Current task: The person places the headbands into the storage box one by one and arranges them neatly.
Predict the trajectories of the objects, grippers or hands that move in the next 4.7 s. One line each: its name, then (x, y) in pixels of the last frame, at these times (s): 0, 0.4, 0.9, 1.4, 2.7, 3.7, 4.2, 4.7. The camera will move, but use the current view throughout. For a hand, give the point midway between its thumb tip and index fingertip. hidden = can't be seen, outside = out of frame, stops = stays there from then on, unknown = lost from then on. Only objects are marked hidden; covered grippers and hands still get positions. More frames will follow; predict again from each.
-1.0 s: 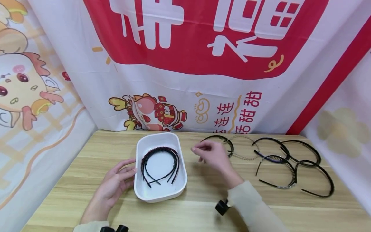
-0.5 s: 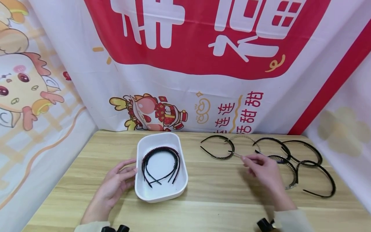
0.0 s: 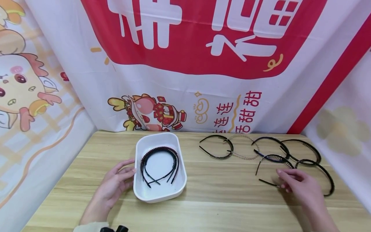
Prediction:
black comb headband with silver trim: (277, 171) (277, 171) (277, 171) (277, 170) (278, 165) (283, 163) (279, 164) (270, 165)
right hand: (274, 170) (282, 175) (285, 177) (285, 180) (289, 172) (287, 173) (286, 172) (281, 172)

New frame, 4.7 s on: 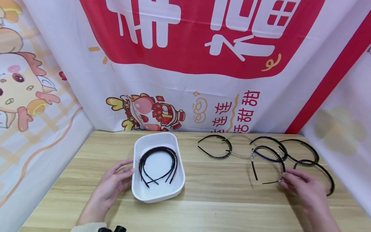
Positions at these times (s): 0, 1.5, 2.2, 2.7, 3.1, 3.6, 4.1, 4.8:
black comb headband with silver trim: (268, 164) (222, 156) (203, 157) (186, 157) (171, 158) (160, 159) (156, 159) (155, 161)
right hand: (279, 171) (234, 159) (216, 156) (200, 154) (184, 151) (172, 151) (167, 152) (166, 153)

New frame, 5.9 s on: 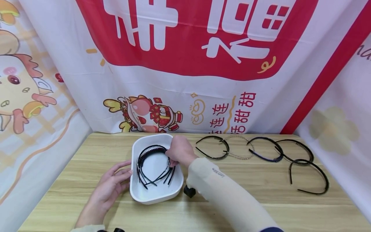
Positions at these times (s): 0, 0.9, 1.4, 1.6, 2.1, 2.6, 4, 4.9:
right hand: (169, 154) (168, 155) (164, 154) (164, 153) (177, 151) (208, 154) (287, 168) (315, 179)

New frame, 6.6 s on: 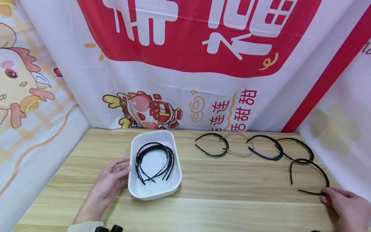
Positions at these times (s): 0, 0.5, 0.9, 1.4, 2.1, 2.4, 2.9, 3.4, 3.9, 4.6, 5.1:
thin black headband: (310, 177) (310, 177) (312, 175) (309, 174) (302, 168) (294, 165) (286, 164) (281, 161) (264, 155) (231, 148) (211, 144)
right hand: (322, 187) (321, 186) (322, 185) (321, 183) (311, 176) (304, 174) (296, 170) (292, 167) (275, 160) (243, 146) (225, 140)

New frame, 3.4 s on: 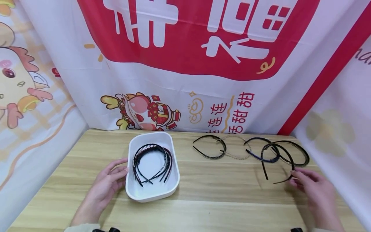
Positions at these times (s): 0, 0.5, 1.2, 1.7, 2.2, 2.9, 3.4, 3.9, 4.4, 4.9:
thin black headband: (278, 163) (261, 157) (229, 150) (209, 145) (193, 143) (177, 143) (171, 145) (165, 149) (155, 156) (152, 158)
right hand: (288, 169) (272, 162) (241, 148) (223, 142) (207, 138) (190, 137) (183, 138) (176, 140) (166, 144) (162, 145)

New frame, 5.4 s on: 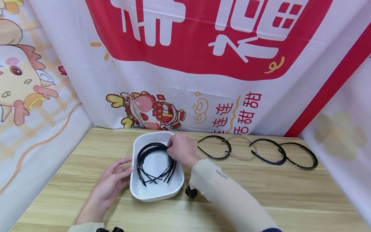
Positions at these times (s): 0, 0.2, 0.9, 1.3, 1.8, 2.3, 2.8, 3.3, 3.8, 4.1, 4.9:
right hand: (167, 149) (167, 149) (166, 149) (165, 147) (171, 144) (190, 144) (219, 145) (251, 151) (271, 155) (278, 156) (295, 163)

